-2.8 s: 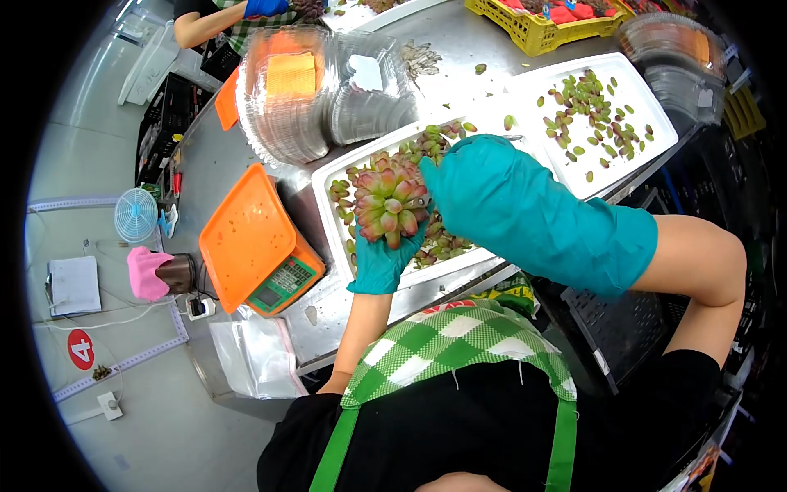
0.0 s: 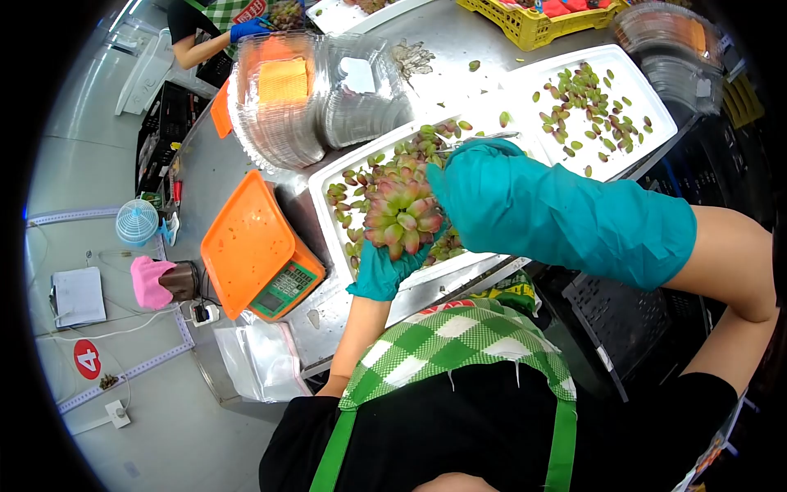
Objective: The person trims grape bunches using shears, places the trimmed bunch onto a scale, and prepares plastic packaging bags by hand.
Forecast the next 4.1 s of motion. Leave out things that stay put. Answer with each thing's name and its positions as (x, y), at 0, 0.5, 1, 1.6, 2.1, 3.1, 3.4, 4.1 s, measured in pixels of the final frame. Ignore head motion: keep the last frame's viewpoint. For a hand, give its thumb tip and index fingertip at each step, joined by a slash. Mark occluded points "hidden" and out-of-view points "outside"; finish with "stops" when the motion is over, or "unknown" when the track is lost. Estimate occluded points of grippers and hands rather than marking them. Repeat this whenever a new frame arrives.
yellow-handled shears: hidden hidden (436, 214) (447, 218) (439, 215) (445, 211) (448, 214) (472, 222)
left hand: (414, 222)/(424, 204) (413, 218)/(426, 211) (385, 198)/(408, 180) (355, 188)/(382, 165) (366, 199)/(388, 175) (347, 192)/(372, 165) (348, 193)/(377, 168) unknown

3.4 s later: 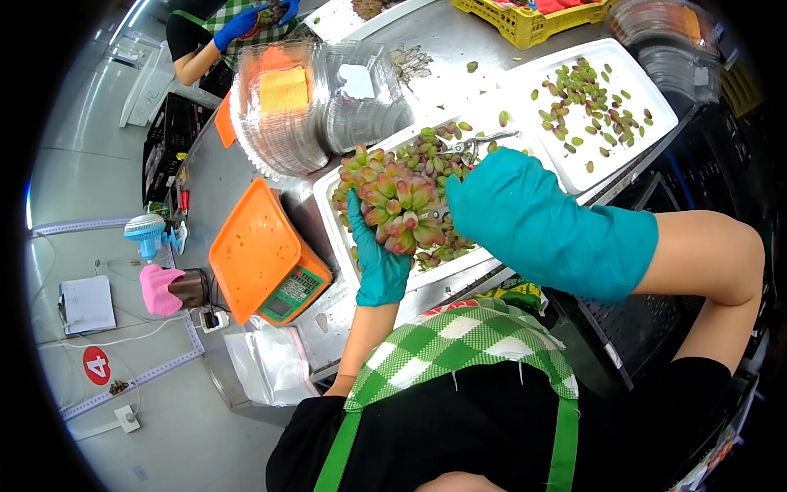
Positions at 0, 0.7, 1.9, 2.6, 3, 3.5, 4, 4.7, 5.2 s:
bunch of green-red grapes: (395, 202) hidden (385, 189) (397, 193) (359, 199) (356, 197) (350, 193) (336, 197) (338, 196)
yellow-handled shears: (443, 213) (468, 220) (466, 184) (447, 180) (412, 158) (373, 167) (441, 221) (445, 239) (443, 235)
right hand: (475, 201)/(469, 181) (489, 227)/(504, 209) (452, 194)/(449, 153) (423, 162)/(398, 171) (396, 184)/(397, 146) (384, 182)/(364, 141) (451, 234)/(433, 201) (451, 264)/(453, 217) (450, 250)/(445, 214)

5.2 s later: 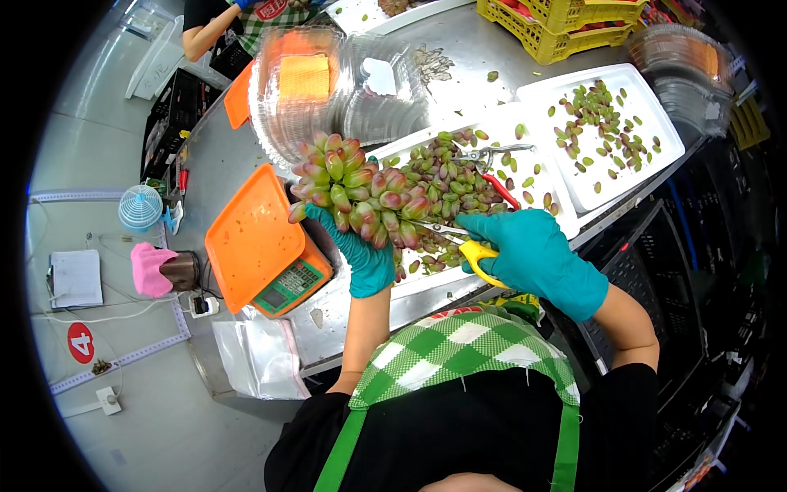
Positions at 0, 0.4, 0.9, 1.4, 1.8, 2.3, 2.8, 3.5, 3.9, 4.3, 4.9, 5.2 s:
bunch of green-red grapes: (360, 192) (359, 190) (369, 194) (377, 193) (379, 191) (374, 194) (378, 197) (385, 194) (387, 196) (381, 197) (386, 197) (392, 194)
yellow-handled shears: (465, 242) (474, 238) (472, 242) (477, 231) (477, 232) (483, 232) (480, 229) (509, 190) (484, 232) (483, 237) (477, 231) (461, 219)
left hand: (308, 208)/(336, 163) (309, 198)/(340, 158) (319, 203)/(346, 162) (330, 196)/(357, 159) (330, 191)/(359, 153) (330, 197)/(364, 162) (338, 202)/(368, 169) (348, 188)/(377, 160) (342, 196)/(369, 164) (341, 198)/(366, 165) (338, 190)/(367, 153) (351, 196)/(377, 165)
right hand: (470, 258)/(468, 222) (481, 262)/(476, 218) (476, 267)/(472, 229) (487, 242)/(478, 217) (480, 255)/(478, 214) (498, 244)/(487, 211) (509, 227)/(507, 209) (536, 214)/(518, 171) (511, 252)/(508, 217) (502, 258)/(514, 234) (501, 245)/(512, 231) (471, 228)/(451, 194)

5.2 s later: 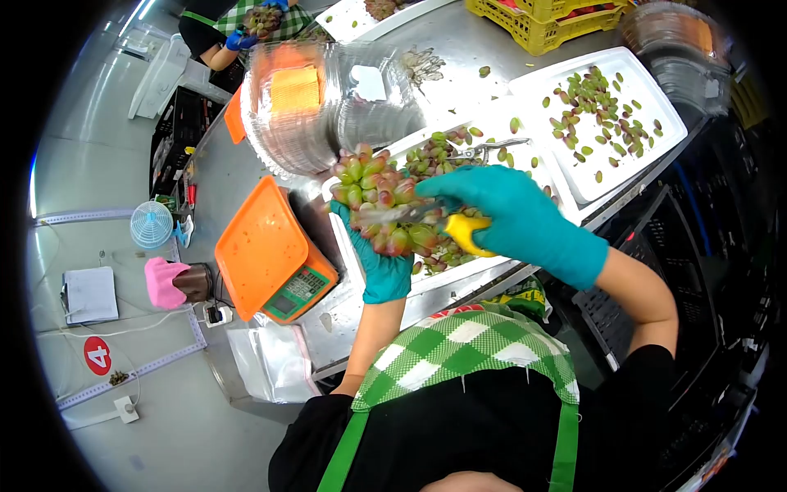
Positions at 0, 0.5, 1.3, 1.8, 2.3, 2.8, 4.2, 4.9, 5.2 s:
bunch of green-red grapes: (381, 199) (393, 196) (404, 210) (392, 206) (399, 204) (397, 206) (401, 208) (405, 211) (409, 213)
yellow-handled shears: (440, 220) (415, 245) (454, 186) (437, 203) (429, 207) (433, 206) (473, 203) (476, 207) (487, 206)
left hand: (341, 204)/(365, 172) (373, 205)/(400, 179) (374, 197)/(388, 167) (350, 203)/(375, 172) (367, 200)/(378, 172) (366, 198)/(378, 169) (363, 211)/(386, 182) (379, 216)/(387, 194) (383, 213)/(394, 192)
right hand: (453, 229)/(427, 196) (432, 231)/(399, 214) (462, 202)/(444, 163) (488, 188)/(442, 159) (476, 199)/(439, 165) (477, 198)/(446, 165) (496, 213)/(475, 183) (498, 215)/(475, 189) (507, 210)/(487, 182)

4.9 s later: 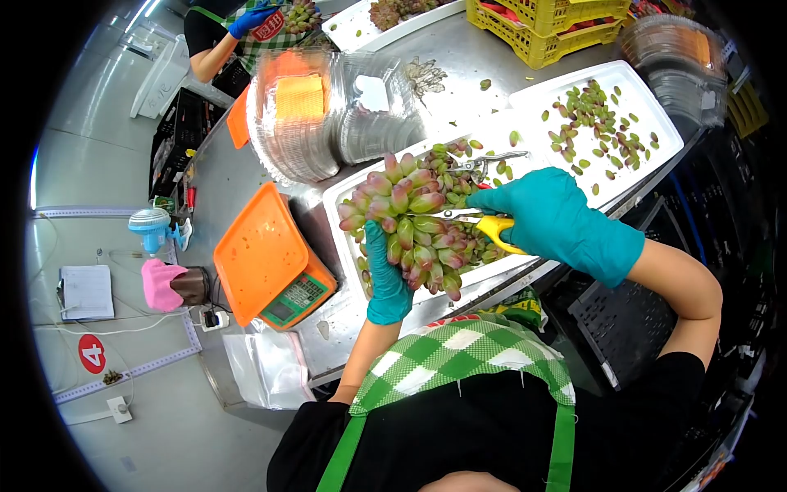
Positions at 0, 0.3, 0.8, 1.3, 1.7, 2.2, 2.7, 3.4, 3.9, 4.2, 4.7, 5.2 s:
bunch of green-red grapes: (407, 221) (411, 224) (429, 224) (435, 221) (431, 222) (428, 222) (435, 237) (441, 234) (431, 213) (442, 197) (401, 223) (382, 212)
yellow-handled shears: (477, 219) (487, 218) (485, 217) (452, 226) (462, 190) (462, 201) (441, 218) (452, 212) (484, 195) (487, 186) (446, 202) (468, 267)
left hand: (381, 226)/(389, 204) (386, 223)/(396, 202) (391, 217)/(421, 199) (395, 213)/(441, 197) (378, 206)/(425, 183) (381, 200)/(424, 185) (397, 203)/(441, 195) (393, 199)/(446, 189) (379, 191)/(421, 174) (404, 175)/(411, 155) (373, 196)/(371, 161) (364, 202)/(366, 169)
right hand: (498, 227)/(476, 201) (506, 223)/(488, 195) (515, 210)/(486, 184) (484, 224)/(455, 197) (475, 207)/(462, 166) (500, 188)/(468, 165) (480, 189)/(448, 171) (496, 186)/(456, 166) (466, 215)/(471, 185) (472, 192)/(461, 178) (432, 218)/(426, 191) (473, 281)/(459, 248)

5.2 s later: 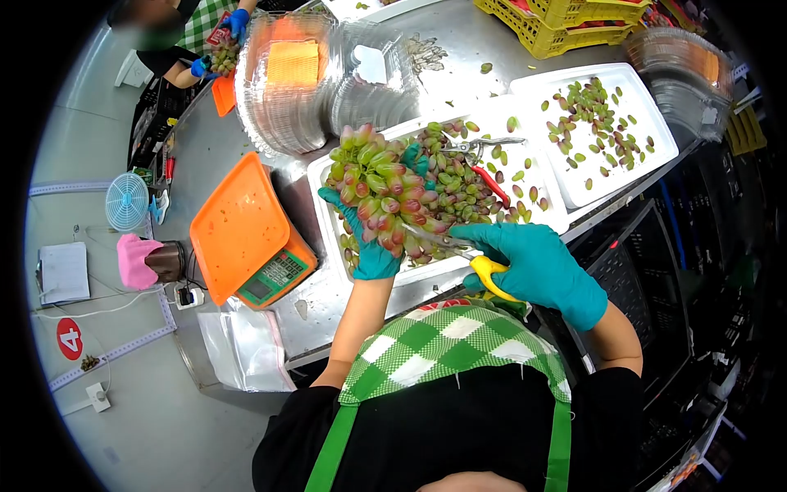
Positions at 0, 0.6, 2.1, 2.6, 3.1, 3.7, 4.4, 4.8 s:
bunch of green-red grapes: (379, 188) (374, 187) hidden hidden hidden (413, 190) (400, 148) (401, 147)
yellow-handled shears: (470, 253) (466, 233) (439, 231) (458, 230) (476, 230) (470, 226) (485, 194) (465, 163)
left hand: (361, 176)/(364, 141) (382, 184)/(398, 160) unknown
right hand: (474, 269)/(461, 232) (502, 231)/(487, 196) (496, 221)/(486, 198) (497, 222)/(479, 199) (508, 218)/(490, 194) (503, 212)/(480, 191) (520, 190)/(496, 163) (509, 162)/(490, 129)

